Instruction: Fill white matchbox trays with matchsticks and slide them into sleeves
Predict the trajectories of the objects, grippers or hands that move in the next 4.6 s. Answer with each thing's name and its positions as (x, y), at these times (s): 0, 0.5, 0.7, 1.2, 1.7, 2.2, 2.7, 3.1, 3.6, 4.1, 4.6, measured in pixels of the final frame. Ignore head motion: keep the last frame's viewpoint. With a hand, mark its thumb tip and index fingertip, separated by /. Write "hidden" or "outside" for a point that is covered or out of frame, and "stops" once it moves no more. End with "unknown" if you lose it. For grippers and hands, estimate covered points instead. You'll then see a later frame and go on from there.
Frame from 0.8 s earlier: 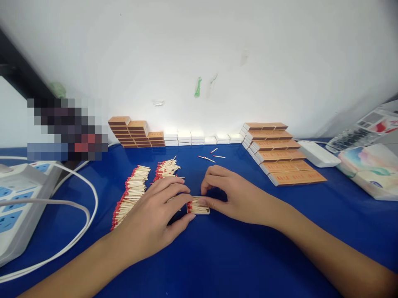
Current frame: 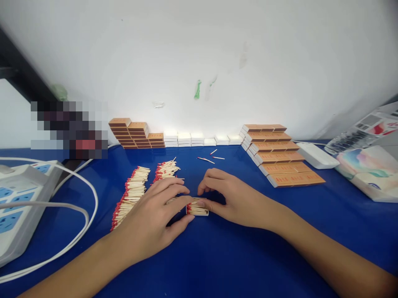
white matchbox tray full of matches: (198, 209) (197, 207) (197, 207) (198, 202) (200, 192) (203, 189) (204, 188) (228, 162) (222, 169) (215, 172) (210, 179)
orange matchbox sleeve: (120, 122) (120, 122) (120, 122) (120, 122) (119, 121) (118, 120) (119, 109) (212, 200) (201, 209) (190, 179) (190, 180)
left hand: (190, 213)/(194, 206) (189, 212)/(193, 207) (189, 212)/(192, 207) (190, 209)/(195, 197) (143, 133)/(140, 124) (122, 120)/(121, 116) (120, 109)/(121, 111) (203, 200)/(198, 200) (197, 216)/(199, 202) (192, 189)/(185, 175) (190, 190)/(188, 177)
right hand: (202, 201)/(200, 199) (203, 199)/(200, 202) (203, 199)/(199, 200) (206, 213)/(202, 203) (206, 202)/(205, 193) (208, 199)/(207, 190) (208, 195)/(210, 188) (229, 169)/(234, 164) (226, 176)/(228, 171) (219, 179)/(221, 171) (215, 191)/(209, 176)

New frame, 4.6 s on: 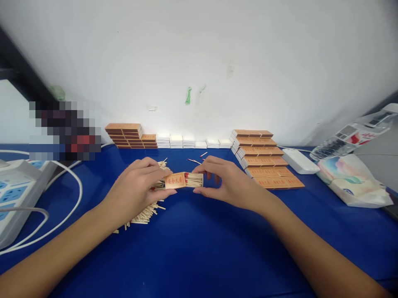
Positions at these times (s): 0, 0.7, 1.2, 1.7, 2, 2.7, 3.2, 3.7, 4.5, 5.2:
orange matchbox sleeve: (175, 180) (177, 179) (175, 176) (183, 182) (254, 130) (288, 202) (288, 182) (275, 155) (241, 130) (240, 130)
left hand: (175, 189)/(174, 177) (177, 191)/(175, 174) (178, 186)/(170, 170) (183, 201)/(178, 177) (189, 208)/(188, 193) (191, 225)/(186, 231) (196, 233)/(186, 235) (197, 233)/(186, 236) (194, 231)/(184, 233) (195, 231)/(184, 231)
right hand: (197, 191)/(193, 178) (192, 190)/(190, 176) (182, 192)/(178, 165) (187, 174)/(185, 170) (261, 125)/(260, 123) (295, 195)/(304, 203) (272, 174)/(285, 178) (262, 155)/(279, 153) (236, 134)/(247, 133) (239, 136)/(250, 136)

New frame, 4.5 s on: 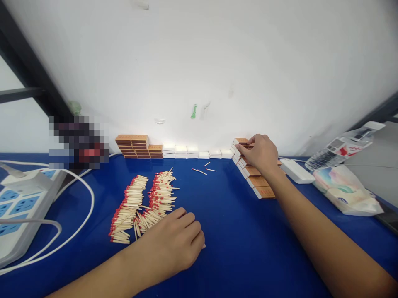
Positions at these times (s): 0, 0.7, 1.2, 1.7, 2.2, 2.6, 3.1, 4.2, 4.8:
white matchbox tray: hidden hidden hidden (192, 149) (191, 149) (194, 187) (195, 198) stops
red-tipped matchstick: (200, 171) (200, 171) (200, 171) (200, 171) (200, 171) (200, 171) (199, 170) (199, 180) hidden
left hand: (205, 240)/(195, 242) (205, 240)/(195, 240) (205, 239)/(194, 241) (204, 238)/(194, 241) (200, 234)/(194, 239) (186, 201)/(185, 192) (192, 207)/(188, 192) (188, 204)/(186, 196) (188, 204)/(186, 198)
right hand: (238, 145)/(248, 144) (240, 147)/(250, 147) (244, 146)/(250, 148) (244, 144)/(250, 143) (197, 153)/(196, 154) (203, 187)/(204, 191) (201, 171)/(203, 173) (203, 179)/(204, 182) (214, 171)/(215, 173)

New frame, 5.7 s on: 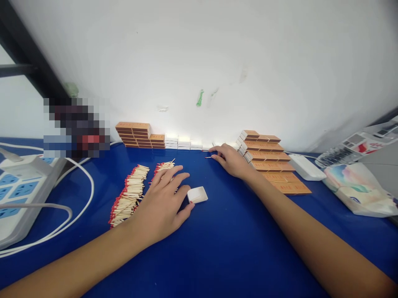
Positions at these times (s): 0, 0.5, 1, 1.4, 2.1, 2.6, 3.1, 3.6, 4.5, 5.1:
white matchbox tray: (197, 195) (197, 195) (193, 190) (192, 187) (173, 158) (173, 158) (160, 147) (153, 150) (193, 205) (193, 205)
red-tipped matchstick: (210, 157) (209, 157) (209, 161) (193, 192) hidden hidden hidden hidden hidden hidden
left hand: (192, 200)/(191, 192) (192, 200)/(191, 192) (189, 195)/(187, 189) (189, 192)/(186, 186) (168, 165)/(165, 158) (168, 165)/(164, 157) (156, 155)/(152, 147) (151, 157)/(145, 149) (186, 213)/(186, 203) (185, 212)/(185, 201)
right hand: (213, 155)/(209, 153) (214, 156)/(214, 159) (214, 159)/(215, 163) (200, 184)/(199, 188) (175, 203)/(175, 204) (147, 225)/(156, 220) (182, 168)/(179, 166) (173, 163)/(174, 167) (204, 176)/(206, 179) (204, 177)/(205, 179)

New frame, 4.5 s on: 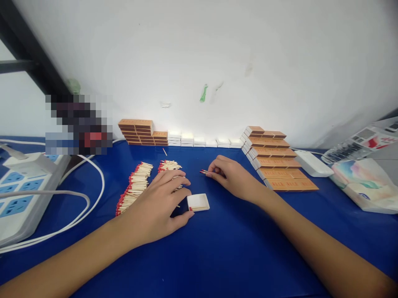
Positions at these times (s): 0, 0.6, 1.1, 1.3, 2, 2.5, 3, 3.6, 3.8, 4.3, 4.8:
white matchbox tray: (198, 202) (198, 201) (196, 193) (195, 195) (196, 196) (197, 200) (205, 217) (200, 217) (200, 215) (194, 204) (192, 207)
red-tipped matchstick: (205, 173) (205, 176) (202, 175) (201, 178) (197, 197) (198, 203) hidden hidden hidden hidden hidden
red-tipped matchstick: (206, 171) (208, 171) (208, 171) (208, 171) (208, 172) (209, 172) (189, 155) (163, 152) (166, 153) (198, 202) hidden
red-tipped matchstick: (165, 151) (165, 151) (165, 151) (165, 151) (165, 151) (165, 151) (165, 151) (163, 154) (166, 155) (196, 206) hidden
left hand: (191, 210)/(191, 199) (190, 208)/(190, 198) (190, 200)/(189, 191) (190, 201)/(189, 194) (189, 202)/(188, 194) (190, 206)/(188, 197) (199, 226)/(198, 214) (198, 226)/(192, 216) (195, 222)/(189, 214) (190, 210)/(185, 206) (226, 277)/(216, 277)
right hand: (208, 173)/(211, 176) (208, 173)/(209, 176) (208, 173)/(206, 177) (206, 175)/(205, 179) (200, 192)/(200, 195) (211, 178)/(211, 177) (191, 157)/(196, 163) (164, 152)/(168, 155) (168, 152)/(172, 157) (206, 197)/(208, 204) (186, 176)/(186, 176)

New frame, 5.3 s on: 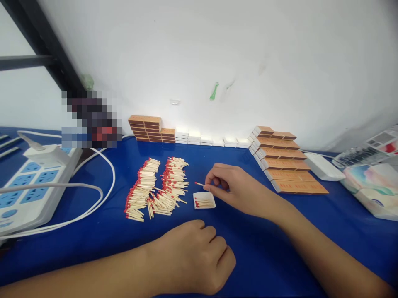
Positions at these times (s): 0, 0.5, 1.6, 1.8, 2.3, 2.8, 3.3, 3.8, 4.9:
red-tipped matchstick: (182, 201) (181, 200) (203, 202) hidden hidden hidden hidden hidden hidden
left hand: (225, 256)/(219, 258) (224, 267)/(215, 273) (223, 264)/(220, 264) (223, 264)/(219, 266) (224, 265)/(220, 265) (221, 266)/(216, 272) stops
right hand: (207, 186)/(209, 190) (189, 200)/(189, 204) (207, 186)/(207, 189) (202, 198)/(202, 202) (199, 190)/(201, 195) (189, 187)/(188, 192) (191, 184)/(190, 186) (190, 185)/(193, 189) (192, 184)/(194, 187)

